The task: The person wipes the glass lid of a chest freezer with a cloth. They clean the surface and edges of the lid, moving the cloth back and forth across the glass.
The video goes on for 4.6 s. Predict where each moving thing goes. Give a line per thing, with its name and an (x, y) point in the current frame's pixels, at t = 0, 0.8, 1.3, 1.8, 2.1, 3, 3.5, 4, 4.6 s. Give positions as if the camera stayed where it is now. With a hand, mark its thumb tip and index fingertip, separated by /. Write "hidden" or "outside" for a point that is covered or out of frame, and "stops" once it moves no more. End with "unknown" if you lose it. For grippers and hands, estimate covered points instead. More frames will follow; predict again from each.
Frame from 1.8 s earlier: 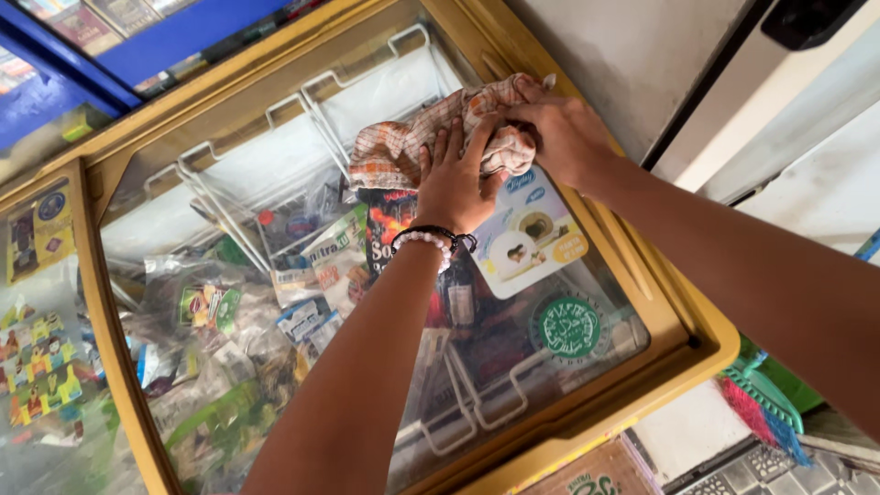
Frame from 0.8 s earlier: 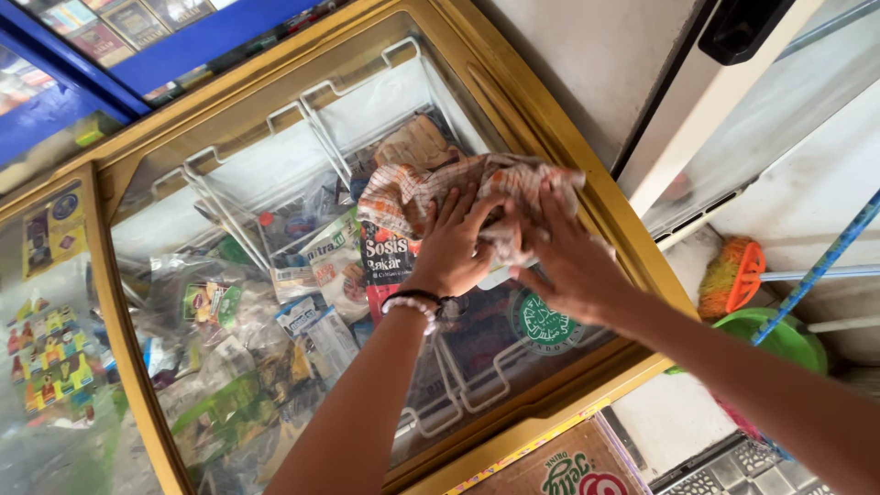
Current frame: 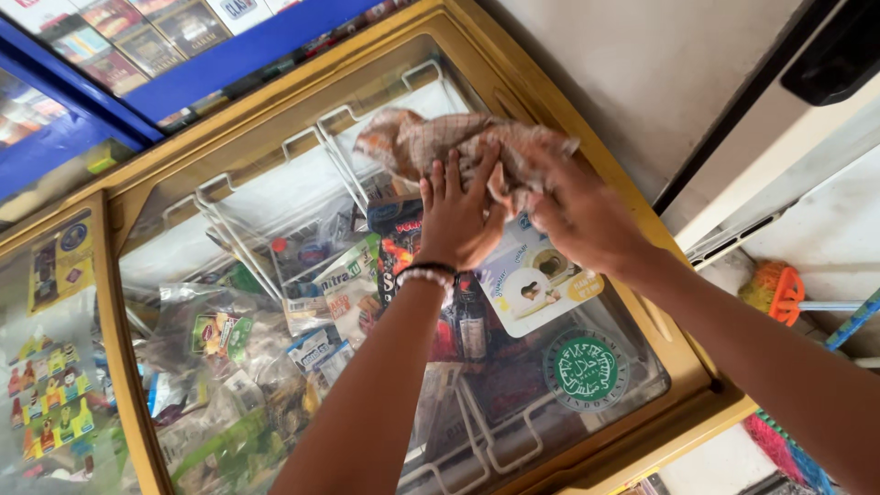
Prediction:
orange and white checked cloth: (461, 151) (441, 69) (386, 66) (218, 159) (246, 239) (312, 100) (158, 185) (191, 261) (339, 348)
left hand: (503, 202)/(493, 143) (496, 105)/(450, 52) (417, 88)/(375, 58) (270, 179)/(212, 156) (311, 262)/(243, 229) (359, 123)/(306, 99) (191, 207)/(118, 201) (250, 279)/(177, 262) (411, 376)/(346, 329)
right hand: (535, 202)/(537, 153) (546, 220)/(555, 171) (548, 235)/(559, 186) (540, 245)/(553, 187) (539, 260)/(564, 182) (530, 249)/(555, 178) (523, 257)/(547, 181) (537, 266)/(561, 183) (593, 259)/(608, 200)

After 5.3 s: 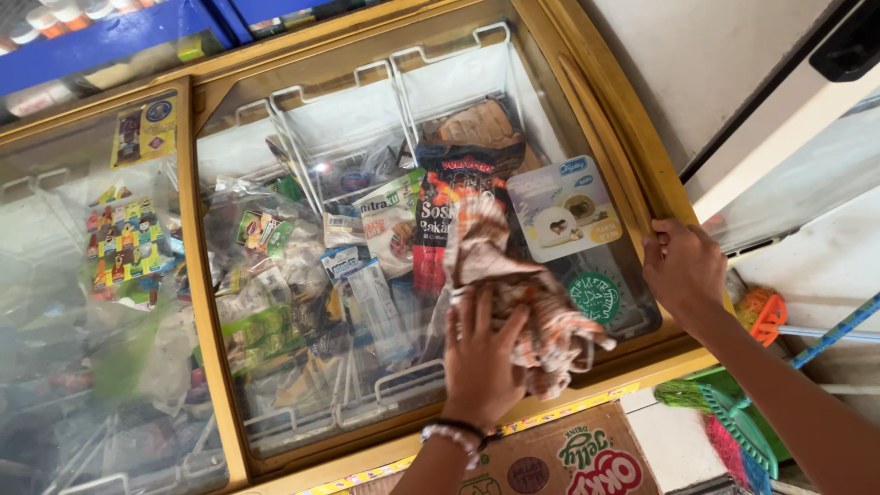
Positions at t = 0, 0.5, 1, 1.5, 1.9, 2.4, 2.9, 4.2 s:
orange and white checked cloth: (523, 302) (397, 334) (397, 338) (420, 327) (419, 336) (435, 345) (419, 348) (470, 342)
sliding glass freezer lid with round green sticker: (419, 231) (419, 231) (385, 246) (352, 247) (304, 256) (295, 271) (268, 284) (290, 249)
left hand: (521, 370)/(520, 306) (426, 381)/(394, 322) (436, 386)/(405, 328) (459, 385)/(432, 321) (463, 391)/(434, 330) (482, 405)/(456, 340) (489, 401)/(461, 343) (494, 254)/(470, 206)
right hand: (648, 241)/(656, 226) (664, 239)/(659, 226) (626, 251)/(626, 238) (586, 270)/(579, 250) (530, 287)/(524, 267) (512, 302)/(511, 272) (492, 381)/(497, 334) (513, 372)/(512, 326)

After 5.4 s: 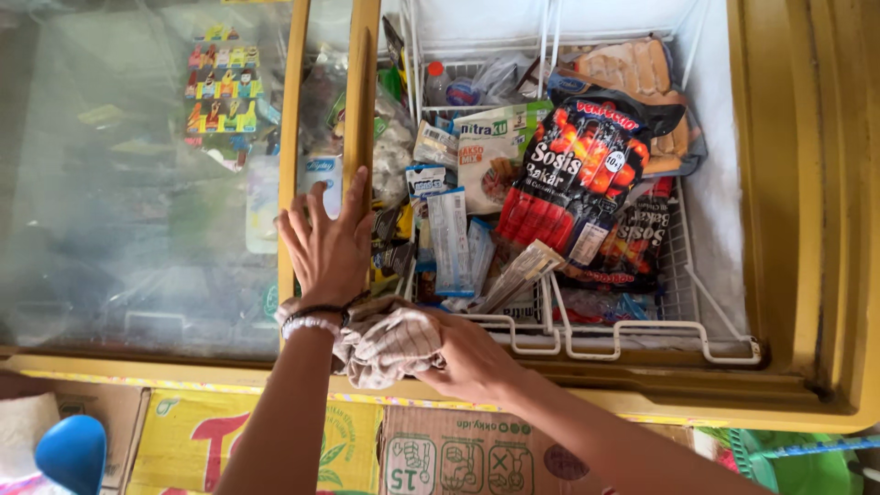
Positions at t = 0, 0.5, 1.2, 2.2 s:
orange and white checked cloth: (378, 341) (424, 338) (429, 377) (460, 363)
sliding glass freezer lid with round green sticker: (151, 165) (144, 330) stops
left hand: (369, 220)/(359, 172) (339, 315)/(311, 276) (312, 298)/(187, 282) (312, 293)/(208, 283)
right hand: (411, 371)/(400, 318) (482, 368)/(457, 338) (463, 436)/(429, 380) (483, 402)/(464, 379)

